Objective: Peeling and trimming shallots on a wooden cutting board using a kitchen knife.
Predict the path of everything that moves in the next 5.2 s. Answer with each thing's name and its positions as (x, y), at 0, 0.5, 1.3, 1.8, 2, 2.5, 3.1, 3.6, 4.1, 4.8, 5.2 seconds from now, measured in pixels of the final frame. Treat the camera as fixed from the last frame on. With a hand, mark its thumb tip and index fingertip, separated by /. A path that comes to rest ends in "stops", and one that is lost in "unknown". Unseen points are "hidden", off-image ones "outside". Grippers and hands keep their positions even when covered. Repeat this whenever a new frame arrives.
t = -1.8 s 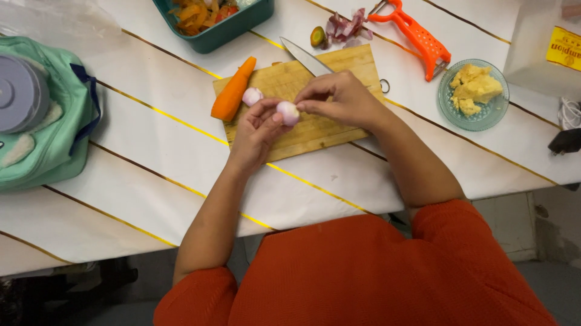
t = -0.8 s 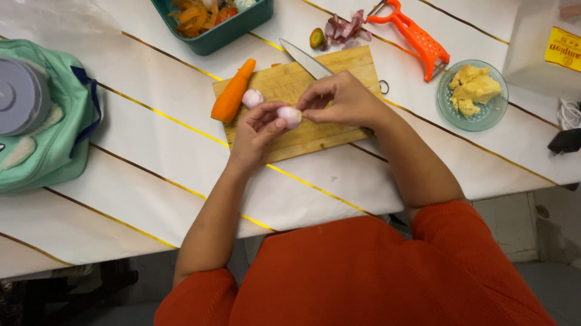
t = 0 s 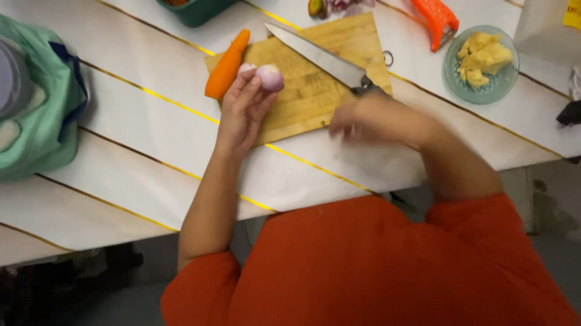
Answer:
peeled purple shallot: (269, 78) (253, 74) (280, 77) (273, 88) (275, 91) (273, 94) (273, 98) (285, 99) (294, 105) (235, 90) (218, 81)
peeled purple shallot: (246, 70) (246, 70) (246, 70) (246, 70) (246, 70) (246, 70) (246, 70) (246, 70) (246, 70) (246, 70) (243, 81)
left hand: (257, 80)/(256, 71) (241, 74)/(243, 69) (272, 94)/(269, 75) (280, 97)/(265, 72) (283, 97)/(270, 77) (283, 98)/(269, 78) (282, 100)/(269, 81) (286, 98)/(283, 85) (293, 104)/(296, 92) (243, 91)/(223, 82) (226, 84)/(208, 73)
right hand: (351, 138)/(337, 139) (347, 142)/(343, 144) (284, 83)/(283, 61) (296, 65)/(294, 50) (308, 49)/(301, 52) (281, 96)/(279, 96) (284, 95)/(280, 93) (288, 83)/(290, 82) (296, 97)/(289, 92) (386, 8)/outside (250, 94)/(245, 89)

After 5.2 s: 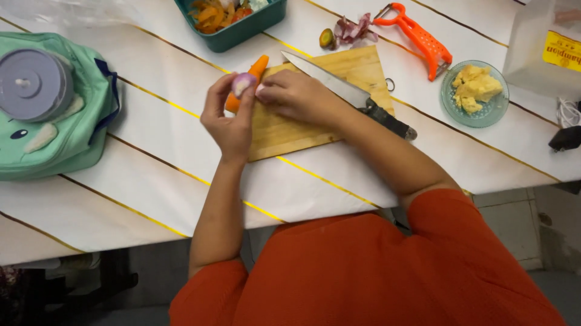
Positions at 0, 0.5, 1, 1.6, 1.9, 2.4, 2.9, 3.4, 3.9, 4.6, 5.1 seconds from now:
peeled purple shallot: (243, 84) (289, 107) (293, 99) (293, 99) (293, 99) (293, 99) (293, 99) (293, 99) (293, 100) (292, 102) (352, 71)
peeled purple shallot: (261, 91) (297, 66) (287, 86) (277, 86) (278, 87) (286, 90) (273, 89) (276, 89) (279, 89) (238, 77) (298, 106)
left hand: (249, 87)/(235, 77) (292, 105)/(284, 104) (282, 97)/(273, 76) (268, 91)/(267, 79) (269, 92)/(272, 82) (276, 93)/(279, 75) (262, 86)/(280, 79) (266, 88)/(284, 81) (270, 93)/(279, 79) (231, 79)/(235, 67) (297, 101)/(300, 94)
right hand: (267, 102)/(263, 97) (305, 72)/(298, 57) (303, 79)/(291, 66) (318, 64)/(318, 49) (312, 71)/(304, 61) (300, 95)/(299, 89) (352, 29)/(361, 43) (373, 40)/(351, 23) (290, 89)/(288, 82) (293, 116)/(287, 97) (356, 55)/(347, 54)

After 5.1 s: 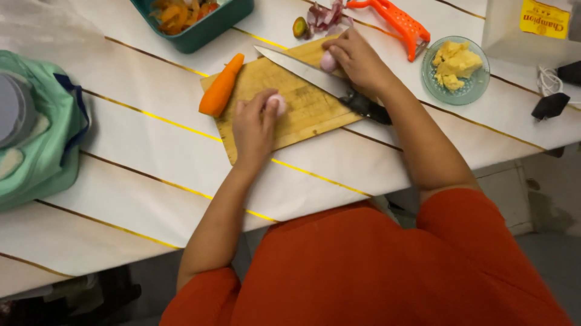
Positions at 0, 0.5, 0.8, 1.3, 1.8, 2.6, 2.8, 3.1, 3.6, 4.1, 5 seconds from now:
black-handled kitchen knife: (325, 81) (331, 77) (344, 67) (341, 89) (325, 103) (316, 102) (315, 97) (332, 106) (319, 78) (259, 58) (259, 58)
left hand: (273, 101)/(277, 93) (275, 125)/(283, 106) (287, 120)/(278, 89) (285, 114)/(276, 95) (285, 113)/(276, 96) (286, 113)/(276, 96) (287, 113)/(277, 98) (287, 115)/(275, 97) (279, 119)/(274, 103) (276, 117)/(274, 105) (273, 122)/(271, 105)
right hand: (331, 46)/(322, 45) (344, 105)/(335, 84) (353, 113)/(350, 84) (355, 139)/(343, 107) (348, 151)/(332, 124) (348, 157)/(325, 130) (341, 150)/(317, 120) (360, 150)/(331, 124) (323, 98)/(324, 71) (277, 90)/(281, 95) (334, 62)/(328, 59)

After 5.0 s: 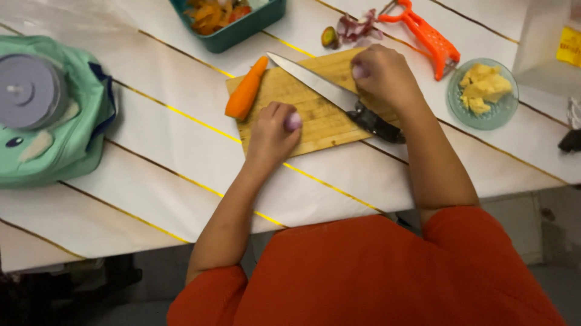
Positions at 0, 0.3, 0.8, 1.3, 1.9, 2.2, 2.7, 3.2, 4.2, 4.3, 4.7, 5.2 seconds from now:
peeled purple shallot: (360, 71) (296, 98) (289, 102) stops
peeled purple shallot: (292, 120) (284, 111) (275, 109) stops
small red tomato: (240, 13) (240, 13) (240, 13) (240, 13) (240, 13) (240, 13) (240, 13) outside (246, 1) (248, 2) outside outside
left hand: (295, 129)/(294, 111) (285, 123)/(284, 102) (248, 97)/(246, 83) (236, 90)/(237, 83) (238, 94)/(233, 86) (240, 96)/(234, 86) (235, 95)/(230, 88) (234, 95)/(230, 90) (214, 91)/(208, 83) stops
right hand: (362, 75)/(355, 71) (295, 106)/(285, 89) outside outside outside (232, 10)/(224, 13) outside outside unknown

